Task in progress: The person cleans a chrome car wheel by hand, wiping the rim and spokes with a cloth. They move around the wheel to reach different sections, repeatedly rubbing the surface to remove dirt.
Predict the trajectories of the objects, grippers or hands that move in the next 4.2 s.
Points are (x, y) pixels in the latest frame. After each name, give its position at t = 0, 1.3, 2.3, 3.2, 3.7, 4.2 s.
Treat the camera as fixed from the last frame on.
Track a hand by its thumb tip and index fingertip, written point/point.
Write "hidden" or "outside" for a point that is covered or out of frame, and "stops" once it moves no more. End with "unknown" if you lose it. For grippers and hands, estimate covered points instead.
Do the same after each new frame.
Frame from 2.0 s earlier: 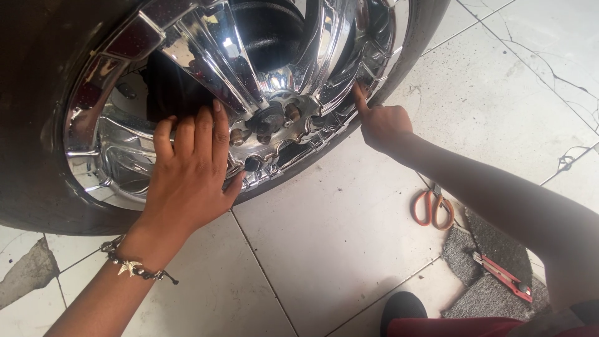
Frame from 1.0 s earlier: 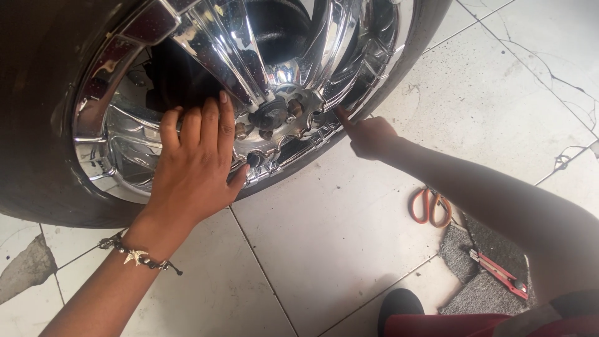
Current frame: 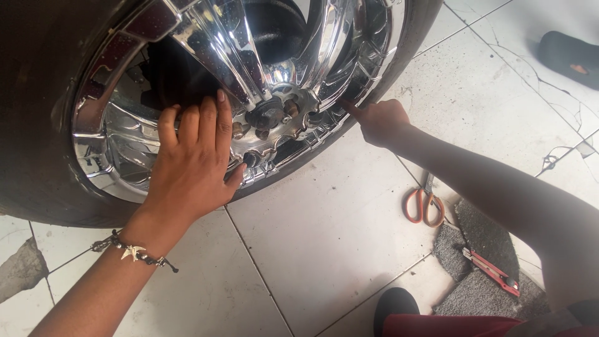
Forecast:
right hand: (366, 120)/(339, 98) (364, 127)/(352, 96) (333, 148)/(319, 132) (333, 141)/(320, 128) (339, 133)/(313, 122) (342, 137)/(318, 122)

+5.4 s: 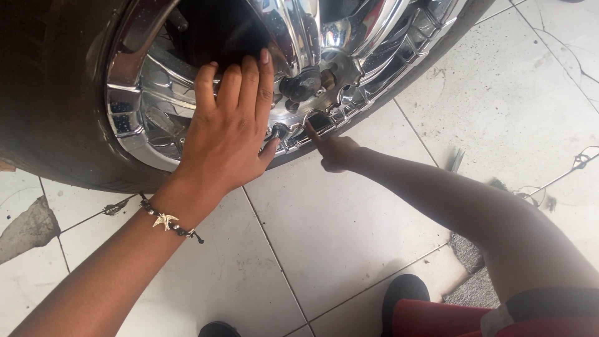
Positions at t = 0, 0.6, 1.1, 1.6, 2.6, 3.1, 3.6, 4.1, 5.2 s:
right hand: (330, 160)/(311, 120) (342, 142)/(323, 122) (318, 162)/(297, 133) (296, 169)/(286, 146) (283, 174)/(280, 164) (244, 198)/(244, 189) (243, 187)/(238, 175) (278, 173)/(281, 168) (249, 187)/(245, 179)

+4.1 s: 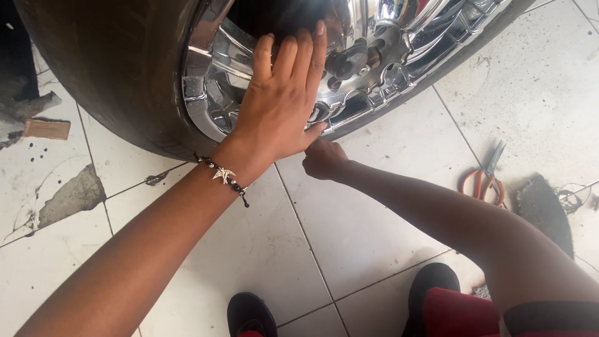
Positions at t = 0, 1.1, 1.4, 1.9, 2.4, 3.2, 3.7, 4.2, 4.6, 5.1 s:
left hand: (320, 117)/(316, 23) (321, 115)/(319, 24) (325, 116)/(323, 21) (325, 124)/(322, 26) (328, 119)/(325, 23) (333, 123)/(335, 74) (231, 230)/(256, 209) (236, 280)/(257, 263) (247, 265)/(263, 255) (246, 267)/(261, 257)
right hand: (306, 159)/(310, 154) (279, 169)/(276, 161) (270, 169)/(270, 164) (261, 199)/(267, 195) (246, 182)/(252, 172) (287, 212)/(277, 195) (218, 152)/(218, 143) (188, 153)/(191, 146) (183, 152)/(187, 151) (189, 143)/(196, 129)

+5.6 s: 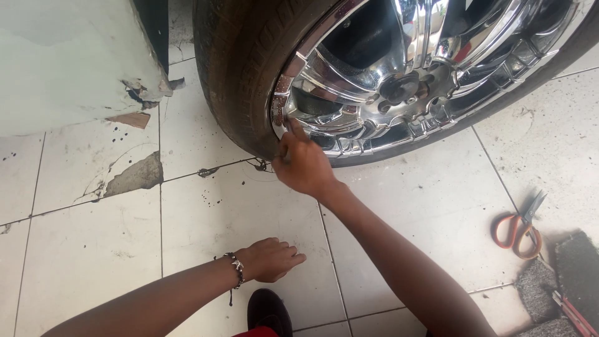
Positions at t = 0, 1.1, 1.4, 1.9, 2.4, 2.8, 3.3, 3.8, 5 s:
left hand: (284, 266)/(294, 261) (286, 274)/(291, 268) (286, 274)/(290, 269) (285, 274)/(290, 268) (286, 274)/(290, 268) (293, 275)/(289, 269) (289, 262)/(312, 256) (287, 264)/(319, 253) (299, 272)/(309, 258)
right hand: (280, 162)/(287, 153) (322, 109)/(322, 112) (292, 102)/(304, 105) (325, 77)/(319, 86) (293, 89)/(304, 90) (334, 64)/(345, 52) (324, 63)/(338, 70) (368, 57)/(380, 52) (437, 82)/(448, 80)

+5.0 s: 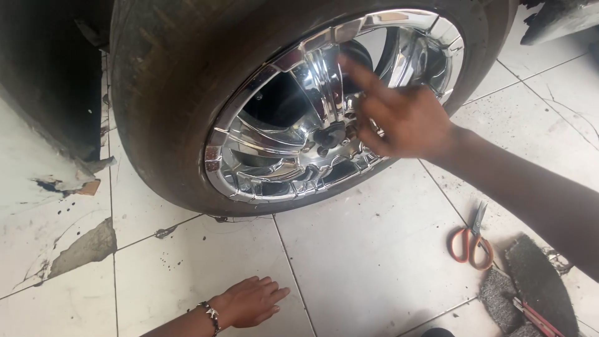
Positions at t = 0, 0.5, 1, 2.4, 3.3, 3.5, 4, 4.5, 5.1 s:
left hand: (275, 311)/(285, 293) (272, 311)/(282, 293) (270, 309)/(282, 291) (271, 165)/(290, 131) (254, 153)/(299, 142) (255, 154)/(299, 142) (256, 156)/(298, 142) (270, 173)/(298, 144) (271, 174)/(298, 144)
right hand: (362, 115)/(371, 112) (373, 133)/(380, 129) (354, 156)/(356, 139) (397, 161)/(392, 137) (442, 122)/(432, 98) (433, 136)/(426, 116) (407, 132)/(405, 124) (396, 110)/(410, 47) (400, 117)/(411, 53)

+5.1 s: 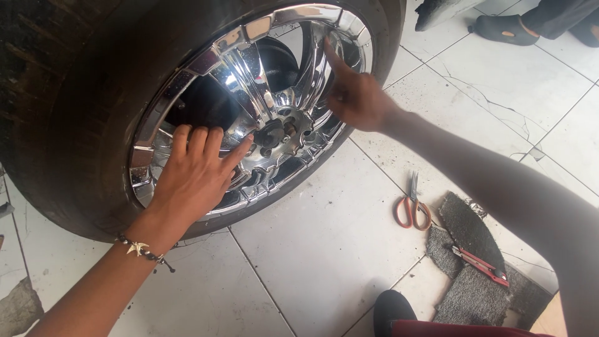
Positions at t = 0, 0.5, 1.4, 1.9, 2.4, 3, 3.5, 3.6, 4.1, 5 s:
left hand: (227, 170)/(248, 135) (226, 170)/(248, 137) (235, 202)/(258, 177) (228, 200)/(234, 165) (226, 201)/(221, 161) stops
right hand: (338, 95)/(335, 36) (329, 89)/(297, 57) (341, 92)/(311, 50) (306, 165)/(296, 141) (291, 190)/(288, 139) (272, 197)/(260, 149) (270, 195)/(257, 147) (274, 192)/(259, 148) (257, 195)/(267, 143) (252, 204)/(251, 151)

